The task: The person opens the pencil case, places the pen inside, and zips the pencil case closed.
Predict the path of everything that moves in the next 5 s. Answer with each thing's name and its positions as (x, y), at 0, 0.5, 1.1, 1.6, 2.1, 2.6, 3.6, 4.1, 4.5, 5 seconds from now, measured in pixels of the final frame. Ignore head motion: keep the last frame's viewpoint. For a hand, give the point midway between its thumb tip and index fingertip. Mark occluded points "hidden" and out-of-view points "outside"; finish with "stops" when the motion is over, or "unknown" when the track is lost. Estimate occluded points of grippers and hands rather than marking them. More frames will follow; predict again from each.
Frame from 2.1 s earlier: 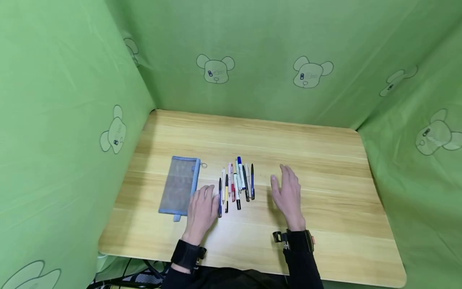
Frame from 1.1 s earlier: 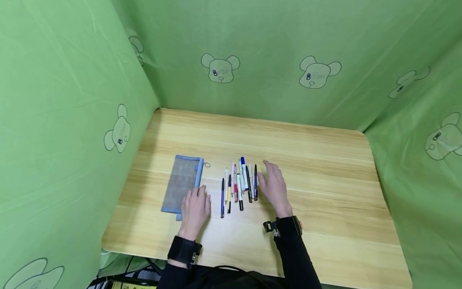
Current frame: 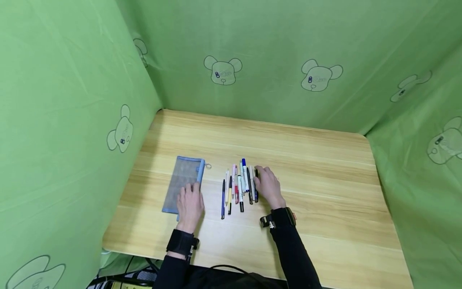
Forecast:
blue pen with black grip: (256, 185) (257, 184) (257, 185) (257, 186) (259, 184) (258, 178) (249, 174) (247, 171) (240, 169) (230, 169)
right hand: (257, 172) (256, 175) (257, 177) (258, 179) (258, 180) (260, 177) (250, 170) (247, 167) (241, 166) (231, 165)

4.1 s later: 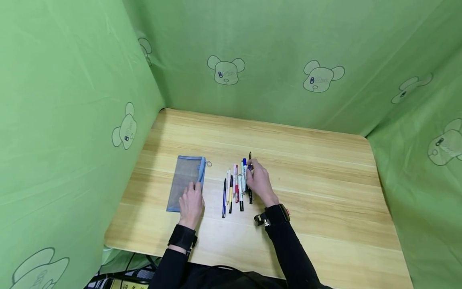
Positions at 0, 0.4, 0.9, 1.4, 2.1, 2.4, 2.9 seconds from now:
blue pen with black grip: (248, 170) (242, 168) (231, 168) (219, 168) (209, 171) (206, 172) (205, 178)
right hand: (249, 167) (242, 166) (232, 164) (222, 162) (212, 167) (209, 170) (207, 178)

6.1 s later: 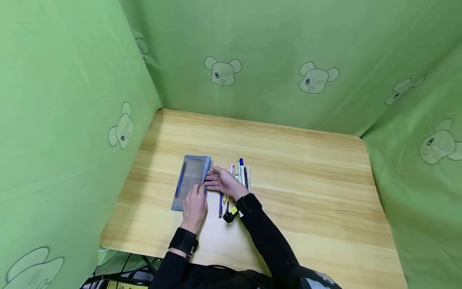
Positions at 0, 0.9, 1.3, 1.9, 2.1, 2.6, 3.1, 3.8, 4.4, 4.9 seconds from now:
right hand: (211, 170) (224, 169) (232, 171) (245, 175) (247, 176) (254, 181) (254, 183) (256, 183) (257, 185) (255, 177)

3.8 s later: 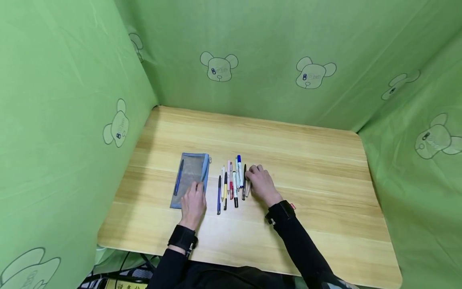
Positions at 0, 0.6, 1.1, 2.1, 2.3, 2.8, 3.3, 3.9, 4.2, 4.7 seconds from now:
translucent white pen: (249, 181) (251, 182) (252, 183) (250, 171) (243, 170) (226, 171) (216, 176) (210, 174) (206, 174) (204, 176)
right hand: (254, 180) (255, 182) (253, 174) (251, 169) (246, 169) (227, 171) (218, 178) (209, 176) stops

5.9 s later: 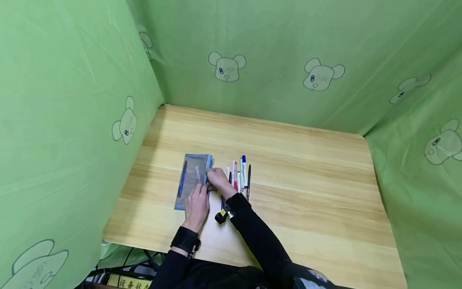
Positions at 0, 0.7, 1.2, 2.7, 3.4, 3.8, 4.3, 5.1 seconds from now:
translucent white pen: (200, 180) (199, 181) (195, 181) (190, 178) stops
right hand: (207, 172) (204, 179) (203, 182) (203, 169) (205, 169) (216, 172) (235, 172) (252, 174)

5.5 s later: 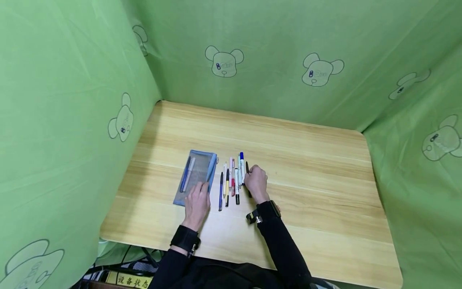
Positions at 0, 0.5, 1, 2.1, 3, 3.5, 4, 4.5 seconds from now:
black pen: (248, 179) (249, 180) (250, 180) (247, 179) (233, 172) (227, 169) (217, 171) (211, 175)
right hand: (250, 174) (252, 178) (251, 178) (250, 177) (239, 171) (230, 167) (224, 169) (215, 174)

